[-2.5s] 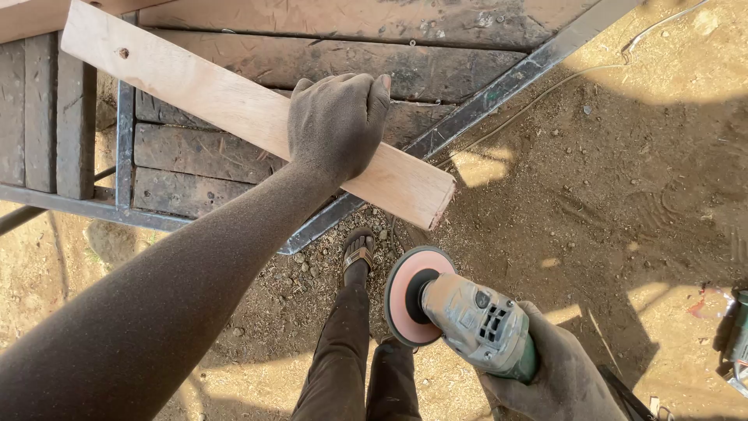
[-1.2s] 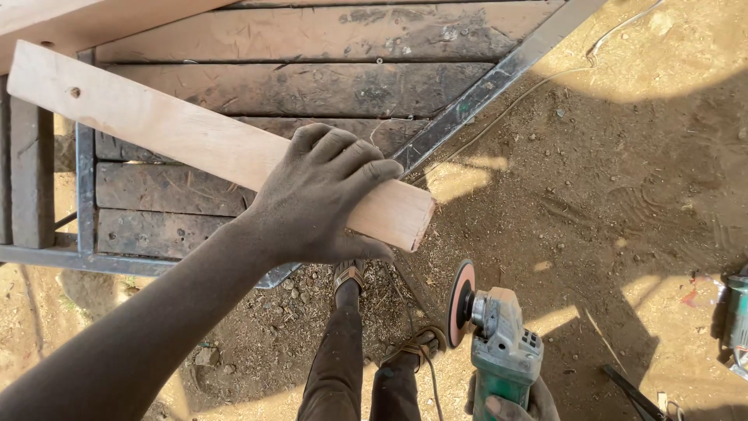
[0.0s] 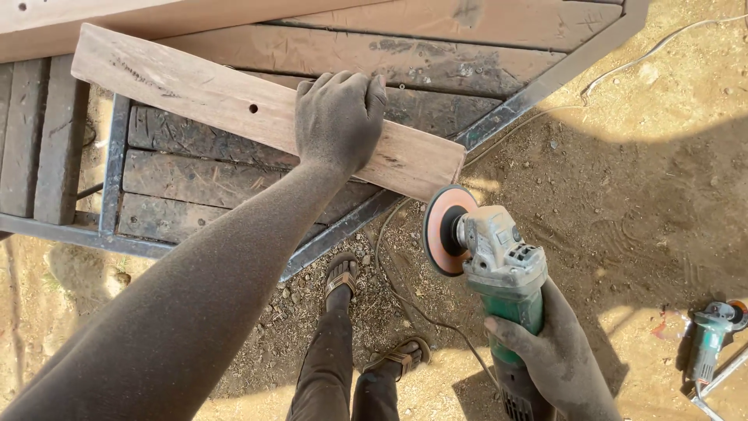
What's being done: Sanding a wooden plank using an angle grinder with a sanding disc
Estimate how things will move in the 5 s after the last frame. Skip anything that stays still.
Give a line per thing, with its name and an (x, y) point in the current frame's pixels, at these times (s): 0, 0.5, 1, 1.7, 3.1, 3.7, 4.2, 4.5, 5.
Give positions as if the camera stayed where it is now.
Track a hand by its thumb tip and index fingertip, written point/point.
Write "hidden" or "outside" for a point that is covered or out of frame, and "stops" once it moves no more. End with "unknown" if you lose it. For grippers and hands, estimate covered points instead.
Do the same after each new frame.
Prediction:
green angle grinder with pink sanding disc: (505, 287) (506, 271) (514, 254) (499, 288) (553, 253) (544, 185) (526, 215) (503, 300) (468, 329)
short wooden plank with two holes: (269, 113) (270, 109) (267, 109) (269, 109) (268, 109) (270, 109) (265, 110) (271, 109) (293, 139)
left hand: (380, 78)/(370, 104) (380, 78)/(368, 103) (380, 78)/(367, 103) (382, 79)/(369, 103) (381, 78)/(370, 103) (383, 78)/(370, 104) (380, 79)/(366, 103) (381, 79)/(368, 107) (397, 117)/(376, 148)
right hand: (492, 321)/(503, 279) (490, 300)/(506, 255) (500, 284)/(515, 240) (494, 335)/(505, 267) (533, 290)/(554, 252) (524, 224)/(557, 190) (512, 259)/(542, 213) (487, 312)/(503, 283) (466, 334)/(451, 315)

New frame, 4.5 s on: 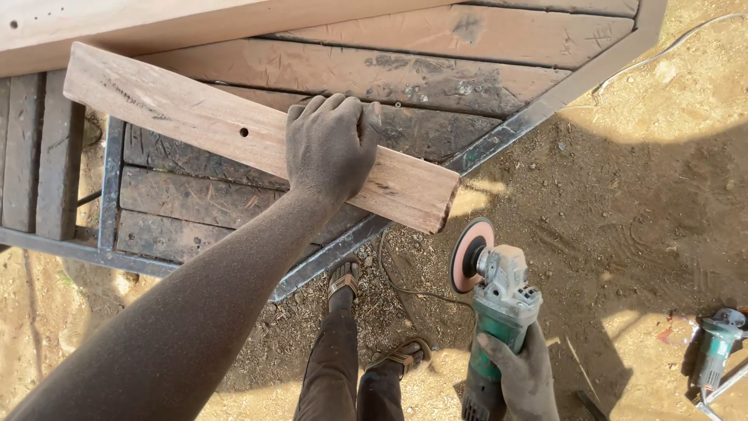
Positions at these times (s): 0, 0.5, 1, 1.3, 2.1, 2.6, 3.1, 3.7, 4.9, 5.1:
green angle grinder with pink sanding disc: (500, 322) (463, 352) (471, 347) (475, 327) (477, 335) (481, 336) (483, 338) (493, 321) (470, 343) (484, 323)
short wooden plank with two holes: (261, 137) (284, 167) (298, 192) (303, 193) stops
left hand: (374, 105)/(362, 131) (392, 141)/(370, 171) (393, 153)/(371, 189) (399, 158)/(371, 182) (393, 156)/(371, 188) (393, 155)/(371, 191) (394, 156)/(374, 190) (397, 155)/(376, 190) (392, 155)/(372, 190) (400, 159)/(374, 185)
right hand: (483, 335)/(501, 303) (461, 359)/(448, 335) (469, 361)/(463, 319) (456, 340)/(469, 310) (475, 343)/(465, 314) (479, 344)/(466, 320) (482, 353)/(467, 313) (492, 327)/(477, 302) (468, 352)/(460, 315) (469, 324)/(473, 303)

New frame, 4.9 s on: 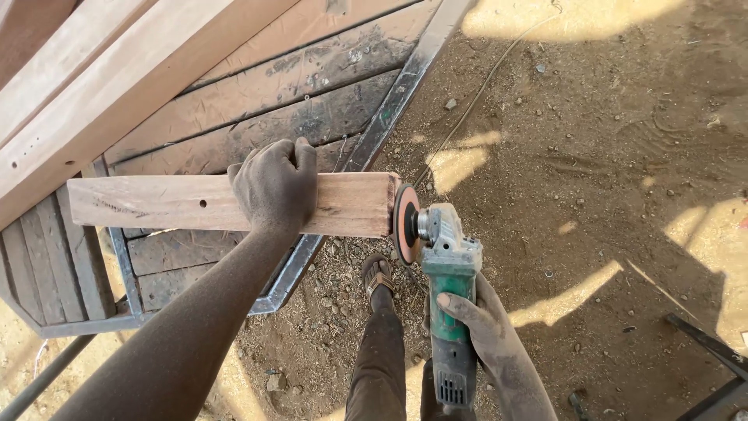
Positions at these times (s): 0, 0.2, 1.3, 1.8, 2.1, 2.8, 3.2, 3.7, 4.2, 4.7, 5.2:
green angle grinder with pink sanding disc: (450, 287) (454, 263) (467, 196) (473, 181) (473, 225) (474, 216) (497, 175) (443, 308) (382, 296) (374, 295) (372, 298)
short wooden plank with two holes: (231, 203) (232, 203) (216, 206) (214, 205) (214, 206) (213, 203) (213, 203) (212, 209) (220, 207) stops
left hand: (300, 141)/(300, 179) (306, 141)/(298, 173) (290, 139)/(300, 169) (287, 140)/(301, 163) (288, 140)/(301, 164) (290, 136)/(301, 165) (291, 138)/(301, 168) (332, 153)/(314, 180) (319, 144)/(305, 176) stops
right hand: (442, 294)/(439, 264) (436, 268)/(442, 248) (454, 236)/(472, 187) (462, 227)/(496, 179) (475, 273)/(497, 230) (471, 266)/(499, 220) (481, 213)/(516, 184) (433, 310)/(445, 282) (369, 304)/(392, 276) (363, 293)/(378, 282) (367, 298)/(379, 283)

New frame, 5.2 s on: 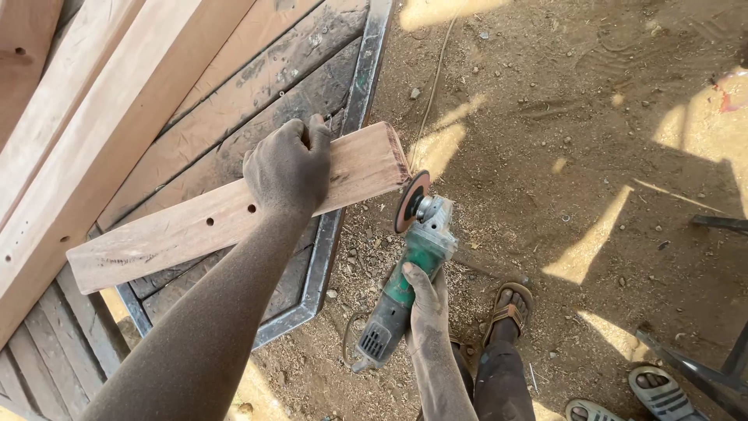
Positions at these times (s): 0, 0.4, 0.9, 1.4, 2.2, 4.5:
green angle grinder with pink sanding disc: (413, 267) (420, 272) (413, 263) (411, 262) (482, 265) hidden
short wooden plank with two holes: (238, 212) (240, 212) (242, 212) (242, 209) (238, 200) (211, 195)
left hand: (315, 117)/(309, 161) (317, 116)/(312, 161) (315, 119)/(308, 160) (316, 117)/(311, 160) (316, 114)/(314, 153) (312, 108)/(291, 114)
right hand: (408, 265)/(413, 253) (416, 274)/(421, 253) (407, 270)/(412, 244) (400, 269)/(412, 240) (480, 268)/(465, 247) unknown

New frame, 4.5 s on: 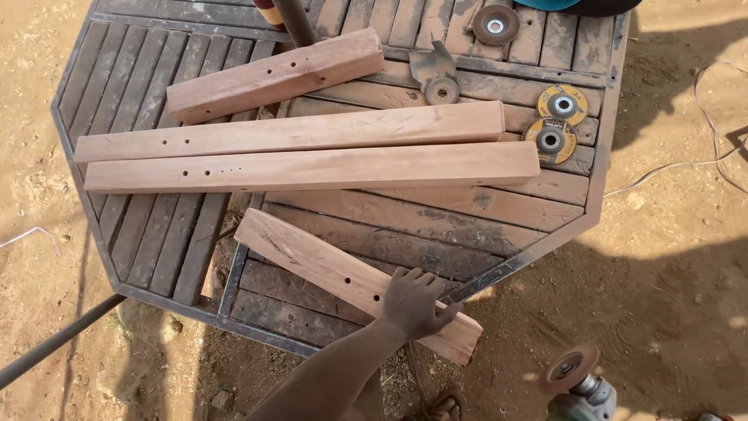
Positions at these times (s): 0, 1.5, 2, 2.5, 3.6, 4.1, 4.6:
green angle grinder with pink sanding disc: hidden hidden hidden (463, 313) outside outside outside
short wooden plank with two holes: (356, 287) (280, 36) (288, 43) (288, 43) (288, 43) hidden hidden
long wooden plank with a row of small holes: (313, 168) (313, 168) (324, 176) (325, 190) (471, 267) (453, 264) (437, 259)
left hand: (451, 317)/(436, 301) (264, 59)/(260, 15) (303, 154)/(289, 124) (285, 192)/(292, 155) (367, 269)/(359, 222) (282, 309)/(259, 262) (216, 325)/(211, 281)

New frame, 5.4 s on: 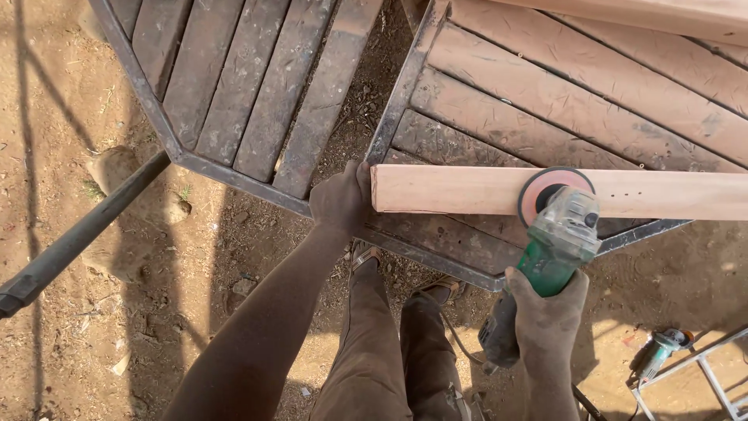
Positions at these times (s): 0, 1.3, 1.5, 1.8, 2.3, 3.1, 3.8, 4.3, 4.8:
green angle grinder with pink sanding disc: (547, 260) (465, 266) (608, 285) (606, 265) (472, 239) (424, 243) (427, 264) (609, 296) (488, 249)
long wooden plank with a row of small holes: (584, 193) (607, 205) (595, 202) (581, 202) (595, 207) (558, 206) (544, 205) (575, 205) (607, 198)
right hand: (510, 272)/(547, 272) (446, 301)/(481, 278) (570, 295)/(607, 296) (571, 276)/(606, 281) (451, 268)/(491, 242) (405, 274)/(447, 243) (399, 299)/(447, 270) (573, 302)/(612, 315) (476, 290)/(511, 264)

